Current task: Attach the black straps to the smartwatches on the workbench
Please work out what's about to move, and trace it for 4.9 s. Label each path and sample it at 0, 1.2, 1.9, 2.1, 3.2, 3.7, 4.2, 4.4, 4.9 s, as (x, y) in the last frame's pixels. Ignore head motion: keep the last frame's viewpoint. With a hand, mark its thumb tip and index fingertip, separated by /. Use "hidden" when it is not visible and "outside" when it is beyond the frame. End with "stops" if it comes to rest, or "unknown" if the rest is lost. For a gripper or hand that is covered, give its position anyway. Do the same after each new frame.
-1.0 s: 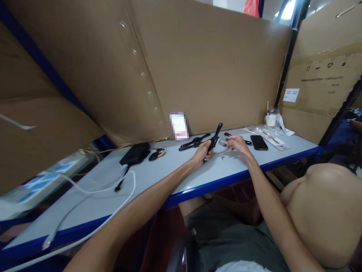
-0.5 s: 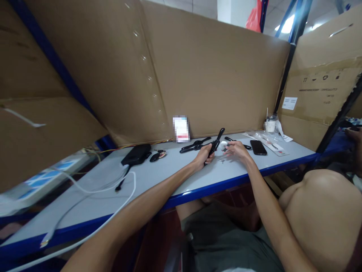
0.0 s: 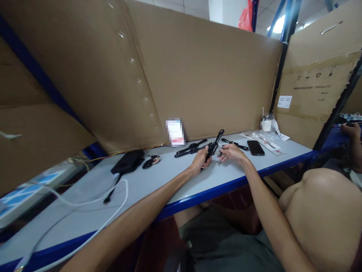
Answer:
small silver square watch insert: (221, 152) (214, 148) (214, 148) (210, 147) (213, 146) (215, 147) hidden hidden hidden
small black watch back cover: hidden hidden hidden (225, 146) (230, 148) (223, 147) (216, 148) stops
left hand: (210, 143)/(211, 154) (214, 147)/(213, 155) (216, 149)/(213, 154) (212, 148)/(207, 152) (215, 149)/(210, 154) stops
right hand: (219, 151)/(220, 150) (216, 152)/(217, 154) (219, 149)/(220, 152) (235, 148)/(234, 150) (231, 146)/(230, 149) (224, 146)/(224, 147) (215, 150)/(218, 154) stops

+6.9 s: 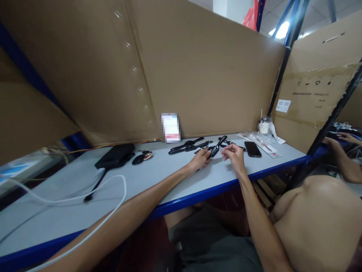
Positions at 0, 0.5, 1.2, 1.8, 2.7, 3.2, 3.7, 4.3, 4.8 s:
black smartwatch with straps: (214, 150) (211, 152) (206, 154) (202, 154) (203, 151) (203, 151) (204, 152) stops
tiny metal screwdriver: (223, 154) (210, 147) (206, 149) (205, 148) (203, 146) (203, 147) (203, 148) (206, 148) hidden
left hand: (213, 151)/(210, 156) (213, 152)/(211, 155) (210, 156)/(206, 155) (204, 156)/(200, 153) (204, 155)/(200, 152) (205, 155)/(201, 153) (206, 156)/(202, 153) (208, 156)/(208, 151) (208, 156)/(208, 150)
right hand: (222, 150)/(224, 150) (213, 147)/(210, 147) (210, 149)/(206, 149) (203, 146)/(199, 149) (203, 142)/(200, 143) (204, 142)/(199, 142) (204, 142)/(198, 142) (206, 139)/(201, 139) (206, 140)/(201, 141)

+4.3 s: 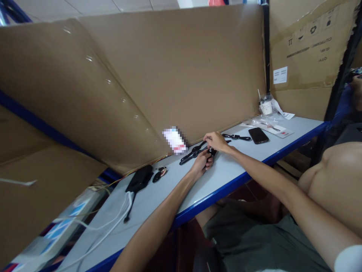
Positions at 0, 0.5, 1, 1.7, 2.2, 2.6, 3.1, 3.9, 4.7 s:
left hand: (214, 155)/(213, 150) (213, 155)/(212, 150) (213, 155)/(209, 152) (213, 155)/(211, 151) (213, 156)/(210, 152) (214, 155)/(211, 152) (214, 153)/(210, 152) (207, 145)/(208, 153) (199, 142)/(201, 151)
right hand: (208, 140)/(203, 141) (208, 141)/(203, 142) (206, 142)/(201, 144) (208, 141)/(203, 143) (208, 142)/(203, 144) (207, 142)/(202, 143) (208, 140)/(203, 143) (208, 140)/(203, 142) (209, 134)/(210, 137)

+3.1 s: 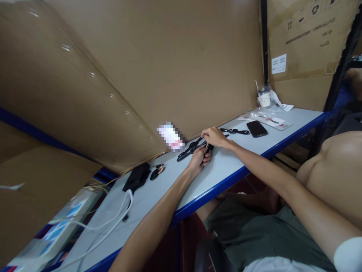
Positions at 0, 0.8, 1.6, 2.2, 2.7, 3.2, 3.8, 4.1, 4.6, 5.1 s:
black smartwatch with straps: (208, 148) (207, 148) (201, 143) (202, 142) (213, 138) (235, 131) (238, 132) (235, 132) stops
tiny metal screwdriver: (207, 144) (205, 144) hidden hidden hidden hidden hidden hidden (220, 141) hidden
left hand: (212, 148)/(207, 148) (204, 141)/(206, 148) (196, 137)/(199, 147) unknown
right hand: (206, 135)/(201, 138) (205, 135)/(200, 138) (206, 128)/(207, 132) (199, 134)/(202, 142) (207, 129)/(205, 134) (228, 130)/(226, 131) (227, 129)/(226, 129) (224, 133)/(224, 132) (223, 137)/(221, 136) (209, 143)/(210, 141)

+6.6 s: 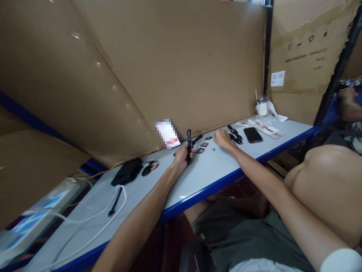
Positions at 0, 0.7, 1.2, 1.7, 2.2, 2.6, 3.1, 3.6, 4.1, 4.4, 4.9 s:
black smartwatch with straps: (189, 146) (188, 145) (180, 146) (178, 144) (187, 142) (186, 143) (182, 143) (189, 142) (189, 142) (184, 143) (184, 145)
small silver square watch insert: (200, 150) (200, 150) (200, 150) (204, 150) (205, 142) (203, 140) (199, 141) (198, 140) (197, 141) stops
left hand: (188, 143)/(192, 146) (189, 146)/(193, 146) (189, 143)/(190, 144) (190, 143)/(192, 144) (192, 142)/(192, 145) (190, 142)/(194, 145) (189, 139)/(192, 146) (200, 142)/(200, 146) (200, 141)/(198, 146) stops
right hand: (217, 138)/(216, 138) (211, 150)/(208, 145) (202, 146)/(203, 146) (204, 154)/(206, 151) (205, 139)/(208, 141) (206, 140)/(208, 140) (200, 144)/(204, 144) (200, 145)/(202, 145) (200, 144)/(201, 145) (215, 127)/(214, 129) (212, 146)/(217, 142)

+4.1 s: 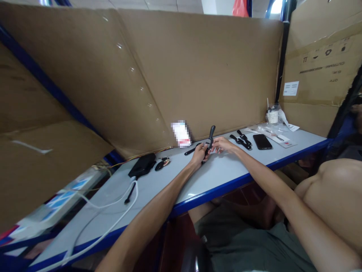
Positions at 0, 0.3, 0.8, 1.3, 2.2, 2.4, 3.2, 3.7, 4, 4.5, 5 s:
black smartwatch with straps: (209, 143) (208, 143) (207, 144) (207, 146) (211, 148) (210, 150) (212, 146) (209, 143) stops
small black watch back cover: hidden (224, 147) (224, 148) (220, 138) (213, 143) (211, 148) (211, 146) (209, 143) stops
right hand: (210, 146)/(211, 147) (226, 131)/(225, 133) (221, 149)/(226, 146) (218, 137)/(223, 140) (215, 143)/(213, 140) (213, 145)/(211, 144) (210, 143)/(216, 147) (212, 142)/(213, 143) stops

